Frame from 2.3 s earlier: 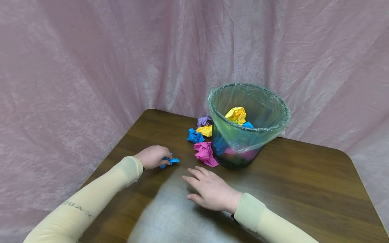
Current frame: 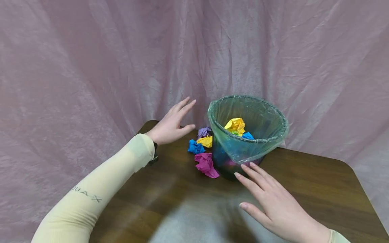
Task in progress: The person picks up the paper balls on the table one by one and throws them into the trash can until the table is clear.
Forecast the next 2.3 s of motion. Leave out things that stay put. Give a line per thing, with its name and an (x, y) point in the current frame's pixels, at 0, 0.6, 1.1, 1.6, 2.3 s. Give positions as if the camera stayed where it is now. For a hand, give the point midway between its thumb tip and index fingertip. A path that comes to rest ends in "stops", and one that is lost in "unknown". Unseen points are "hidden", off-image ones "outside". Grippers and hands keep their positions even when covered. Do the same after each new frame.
pink paper ball: (206, 165) (206, 165) (201, 156) (200, 157) (185, 166)
left hand: (194, 113) (186, 149) (168, 157) (157, 163) (157, 166)
right hand: (236, 188) (203, 191) (191, 166) (193, 168) (182, 173)

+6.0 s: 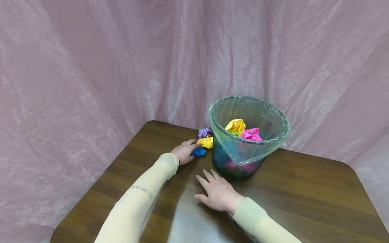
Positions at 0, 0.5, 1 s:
smaller blue paper ball: (198, 151) (190, 155) (178, 140)
left hand: (197, 150) (188, 153) (178, 138)

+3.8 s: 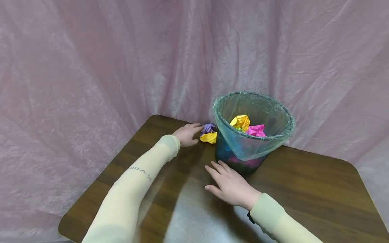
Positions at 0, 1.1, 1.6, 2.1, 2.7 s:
smaller yellow paper ball: (209, 138) (207, 145) (205, 153) (193, 151) (182, 125)
left hand: (200, 133) (205, 146) (202, 151) (191, 150) (181, 126)

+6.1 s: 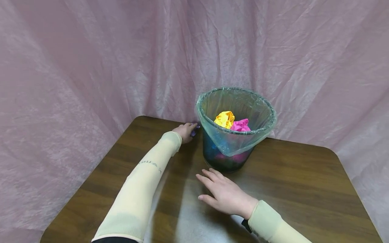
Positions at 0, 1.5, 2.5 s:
purple paper ball: (194, 130) (180, 146) (188, 96)
left hand: (193, 130) (178, 147) (183, 100)
right hand: (196, 185) (191, 186) (216, 161)

